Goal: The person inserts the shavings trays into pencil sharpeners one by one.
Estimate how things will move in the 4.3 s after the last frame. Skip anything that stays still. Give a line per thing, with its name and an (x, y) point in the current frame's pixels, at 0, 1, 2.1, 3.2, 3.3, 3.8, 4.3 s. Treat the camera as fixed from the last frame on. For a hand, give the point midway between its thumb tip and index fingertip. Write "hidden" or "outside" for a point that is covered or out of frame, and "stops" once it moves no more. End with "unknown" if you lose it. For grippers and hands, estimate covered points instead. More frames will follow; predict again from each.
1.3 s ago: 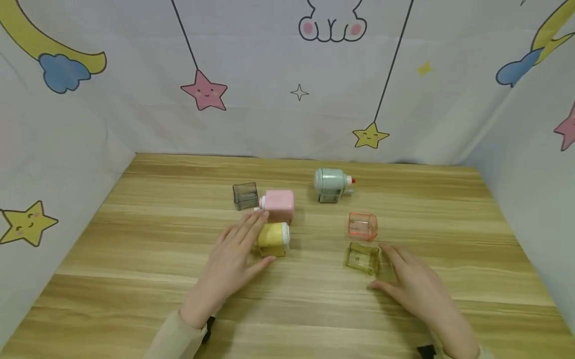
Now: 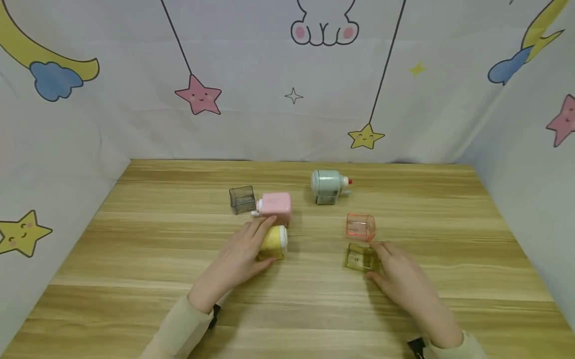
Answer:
yellow pencil sharpener: (272, 240) (273, 241) (285, 243) (300, 246) (302, 247) (307, 248) (311, 249)
clear yellow shavings tray: (361, 257) (356, 259) (339, 256) (330, 255) stops
left hand: (271, 236) (272, 240) (283, 243) (296, 246) (297, 246) (303, 248) (307, 248)
right hand: (362, 257) (355, 259) (338, 255) (330, 254) stops

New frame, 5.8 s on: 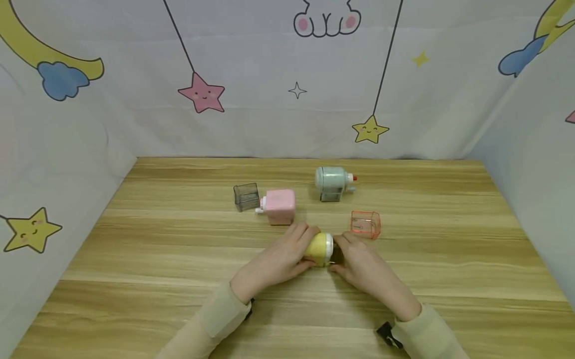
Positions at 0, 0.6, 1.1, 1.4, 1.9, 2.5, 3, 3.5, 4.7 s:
left hand: (312, 247) (311, 247) (310, 247) (309, 247) (309, 247) (307, 248) (311, 246) (286, 214) (285, 204)
right hand: (324, 253) (323, 252) (321, 254) (319, 254) (317, 255) (313, 258) (316, 260) (351, 236) (361, 222)

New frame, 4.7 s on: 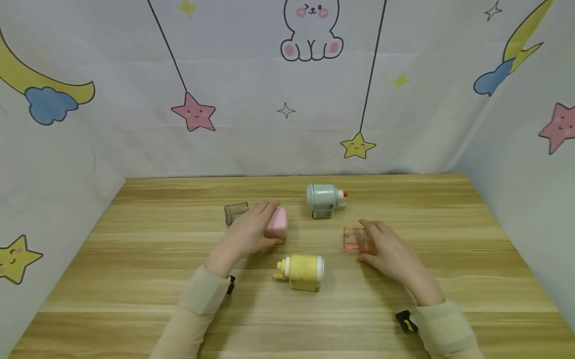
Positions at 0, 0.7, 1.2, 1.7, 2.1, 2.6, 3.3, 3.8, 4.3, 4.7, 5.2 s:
pink pencil sharpener: (276, 222) (275, 224) (276, 223) (284, 226) (292, 228) (301, 232) (310, 232) (314, 232) stops
clear orange-pink shavings tray: (358, 239) (357, 239) (352, 239) (345, 239) (341, 239) (338, 240) (337, 240) stops
left hand: (276, 220) (275, 223) (276, 224) (285, 227) (292, 230) (300, 232) (309, 233) stops
right hand: (352, 237) (352, 239) (346, 239) (340, 240) (336, 240) (334, 240) (331, 240) (327, 239) (321, 239) stops

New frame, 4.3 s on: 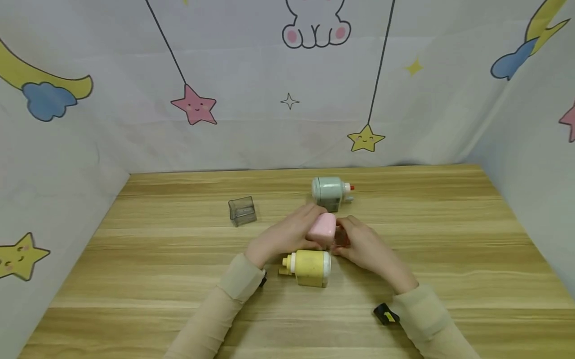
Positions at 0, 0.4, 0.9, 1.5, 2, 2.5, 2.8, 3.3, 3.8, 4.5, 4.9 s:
pale green pencil sharpener: (329, 191) (329, 191) (329, 191) (329, 191) (329, 191) (329, 191) (329, 191) (329, 191) (324, 191) (315, 191) (308, 192)
clear gray shavings tray: (243, 210) (243, 210) (243, 210) (243, 210) (243, 210) (243, 210) (243, 210) (243, 210) (235, 211) (250, 210) (261, 210)
left hand: (319, 230) (319, 229) (319, 229) (318, 229) (318, 228) (313, 225) (280, 199) (235, 205) (231, 208) (246, 208) (255, 208)
right hand: (327, 235) (326, 236) (325, 232) (318, 227) (317, 227) (318, 232) (326, 226) (329, 186) (315, 188) (308, 188) (301, 189)

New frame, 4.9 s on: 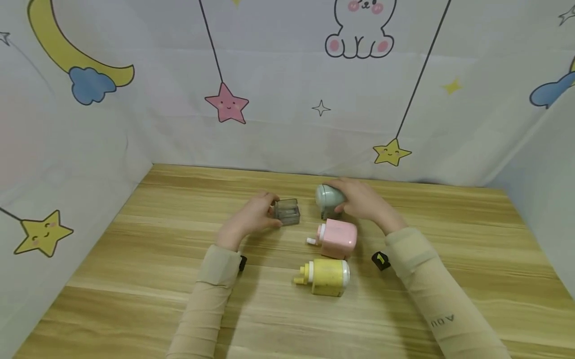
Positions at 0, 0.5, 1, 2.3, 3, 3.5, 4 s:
pale green pencil sharpener: (331, 199) (324, 200) (324, 199) (322, 200) (318, 203) stops
clear gray shavings tray: (287, 212) (297, 212) (299, 212) (302, 211) (301, 209) hidden hidden
left hand: (276, 210) (287, 211) (289, 211) (292, 210) (300, 210) (305, 206) (307, 203)
right hand: (324, 195) (318, 197) (316, 197) (315, 197) (311, 200) stops

